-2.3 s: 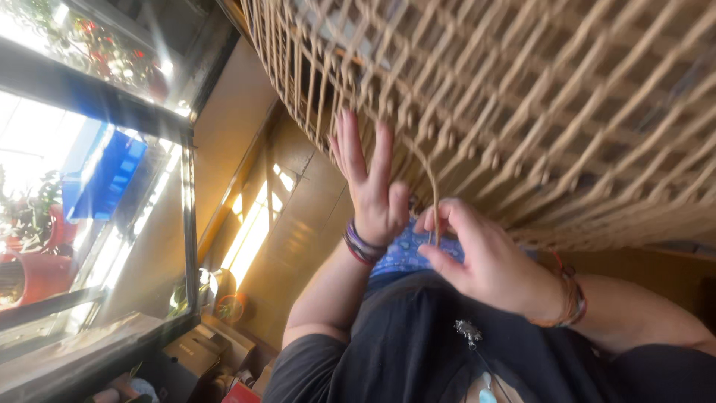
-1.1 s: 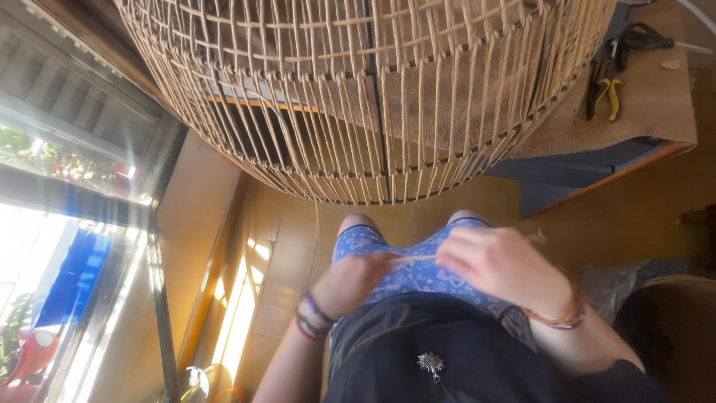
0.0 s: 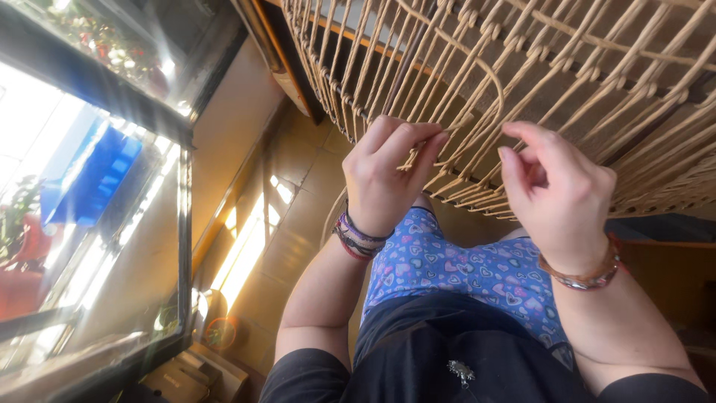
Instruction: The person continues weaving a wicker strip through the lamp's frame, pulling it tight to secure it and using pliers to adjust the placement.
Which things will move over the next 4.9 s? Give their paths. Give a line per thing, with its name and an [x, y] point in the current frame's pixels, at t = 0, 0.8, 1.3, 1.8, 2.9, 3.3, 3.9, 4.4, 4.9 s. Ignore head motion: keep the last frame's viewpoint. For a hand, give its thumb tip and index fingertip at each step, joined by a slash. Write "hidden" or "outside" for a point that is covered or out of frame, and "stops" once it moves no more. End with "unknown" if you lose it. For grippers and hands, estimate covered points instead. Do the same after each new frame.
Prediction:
long thin wicker strip: [496, 95] [363, 166] [455, 220] [410, 187] [448, 180] [465, 188] [490, 182] [559, 178] [573, 176]
left hand: [440, 135]/[438, 135] [514, 187]/[515, 168] [508, 131]/[494, 127] [563, 152]/[540, 154] [628, 169]/[597, 180] [680, 190]/[663, 165] [688, 172]/[655, 175] outside outside
right hand: [509, 147]/[507, 134] [542, 181]/[543, 184] [542, 141]/[535, 146] [581, 161]/[589, 144] [627, 172]/[628, 161] [712, 184]/[702, 188] [663, 163]/[673, 151] outside outside

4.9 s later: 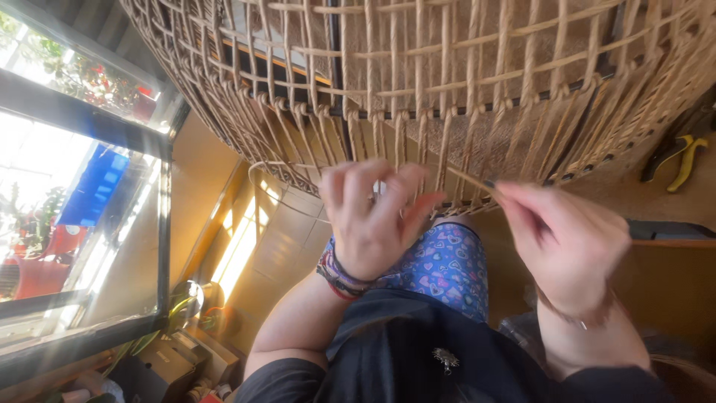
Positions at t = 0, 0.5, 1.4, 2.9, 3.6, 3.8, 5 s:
long thin wicker strip: [255, 185] [280, 184] [331, 203] outside [586, 164] [613, 249] [582, 232]
left hand: [449, 193]/[433, 172] [475, 162]/[453, 168] [528, 159]/[492, 172] [465, 164]/[483, 118] [461, 195]/[427, 178] [462, 193]/[430, 177] [390, 192]/[372, 177]
right hand: [491, 188]/[494, 191] [486, 154]/[485, 155] [534, 143]/[533, 139] outside [559, 181]/[576, 137] [559, 173]/[552, 148] [584, 140]/[593, 115]

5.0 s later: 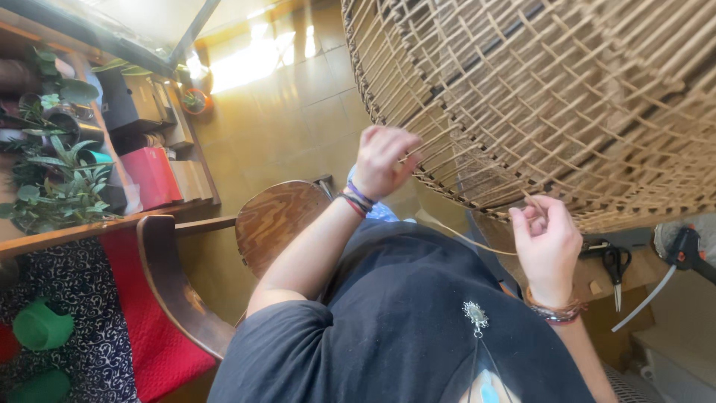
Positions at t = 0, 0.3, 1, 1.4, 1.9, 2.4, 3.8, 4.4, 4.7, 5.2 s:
long thin wicker strip: [475, 243] [482, 240] [459, 208] [536, 210] [550, 237] [489, 265] [538, 225] [548, 232] [545, 234] [542, 223]
left hand: [420, 153]/[419, 138] [378, 53]/[388, 54] [394, 56]/[405, 61] [394, 56]/[400, 61] [387, 46]/[385, 45] [438, 108]/[445, 116] outside outside [336, 9]/[368, 8] [384, 44]/[407, 53]
right hand: [516, 209]/[531, 203] [523, 196]/[529, 200] [489, 156]/[502, 163] [451, 127]/[457, 136] [465, 134]/[458, 151] [523, 195]/[531, 205] [521, 197]/[545, 235] [532, 205]/[552, 240] [531, 205]/[551, 240] [532, 199]/[557, 237]

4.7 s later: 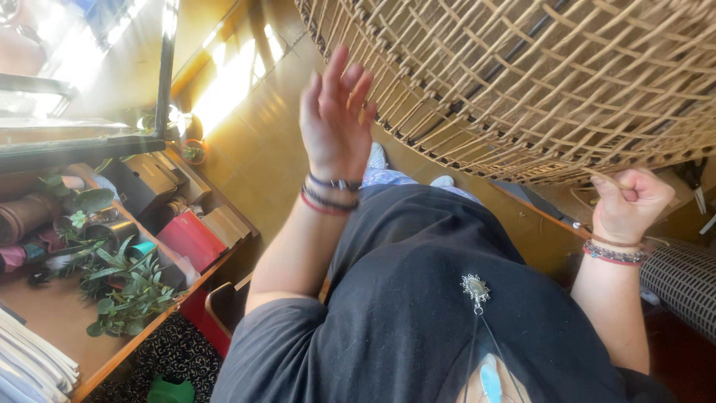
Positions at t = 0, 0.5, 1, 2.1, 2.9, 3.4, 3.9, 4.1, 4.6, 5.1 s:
large woven wicker lampshade: [520, 73] [520, 73] [520, 73] outside outside outside outside outside outside outside
long thin wicker strip: [606, 179] [601, 171] [591, 174] [592, 206] [592, 206] [592, 206] [491, 154] [457, 137] [385, 99] [472, 173]
left hand: [320, 76]/[349, 50] [392, 105]/[411, 82] [459, 150]/[486, 146] [537, 185]/[521, 158] [469, 172]/[468, 154] [350, 7]/outside outside outside [350, 5]/outside [420, 128]/[408, 117]
right hand: [592, 174]/[627, 207] [595, 172]/[637, 207] [591, 172]/[633, 205] outside outside unknown

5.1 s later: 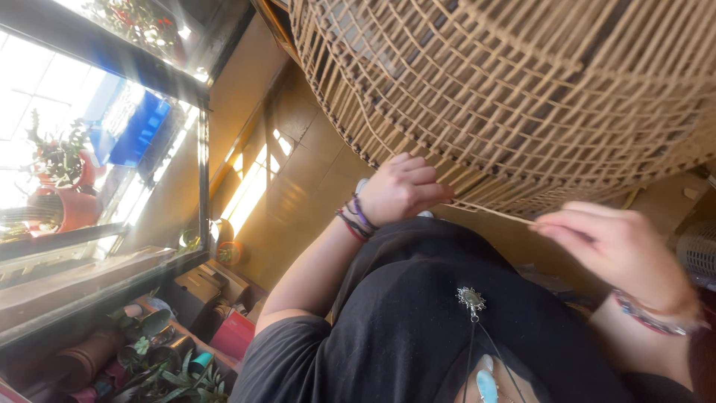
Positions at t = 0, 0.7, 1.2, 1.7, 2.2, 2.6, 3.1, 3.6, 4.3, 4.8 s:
long thin wicker strip: [492, 212] [419, 217] [405, 188] [384, 182] [373, 197] [373, 204] [373, 215] [379, 229] [376, 215] [415, 194]
left hand: [456, 202]/[442, 194] [452, 236]/[464, 211] [370, 170]/[368, 170] [324, 116]/[323, 111] [338, 112]/[338, 112] [344, 115]/[341, 110] [371, 129]/[358, 128] [380, 154]/[378, 137] [396, 155]/[393, 145] [418, 165]/[409, 164]
right hand: [535, 228]/[526, 229] [491, 235]/[505, 241] [404, 185]/[408, 193] [361, 149]/[363, 126] [375, 136]/[367, 123] [372, 135]/[367, 137] [384, 148]/[384, 131] [399, 161]/[395, 156] [423, 168]/[418, 167] [441, 179]/[438, 167]

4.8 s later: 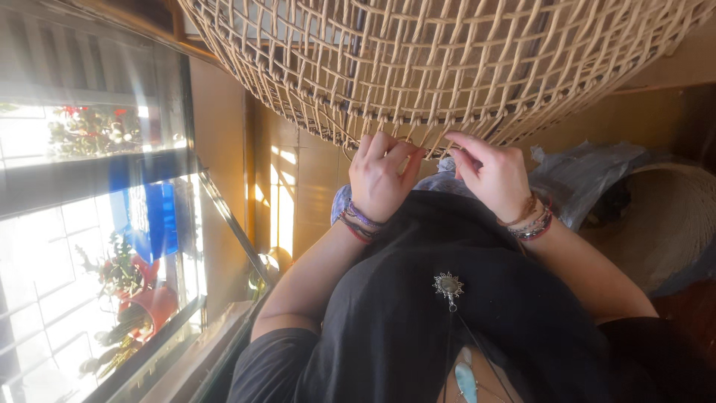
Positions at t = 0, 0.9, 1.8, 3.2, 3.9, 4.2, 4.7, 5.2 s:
long thin wicker strip: [431, 151] [369, 159] [391, 170] [589, 118] [589, 103] [640, 97] [620, 89] [671, 76]
left hand: [423, 151]/[413, 154] [459, 144]/[451, 148] [498, 135]/[492, 141] [586, 122]/[578, 124] [583, 112]/[576, 113] [635, 103]/[631, 101] [624, 96]/[615, 100] [579, 125]/[580, 124]
right hand: [454, 150]/[445, 140] [479, 145]/[470, 132] [518, 139]/[508, 122] [606, 118]/[596, 117] [602, 103]/[603, 107] [652, 99]/[646, 96] [611, 94]/[606, 89] [709, 64]/[701, 68]

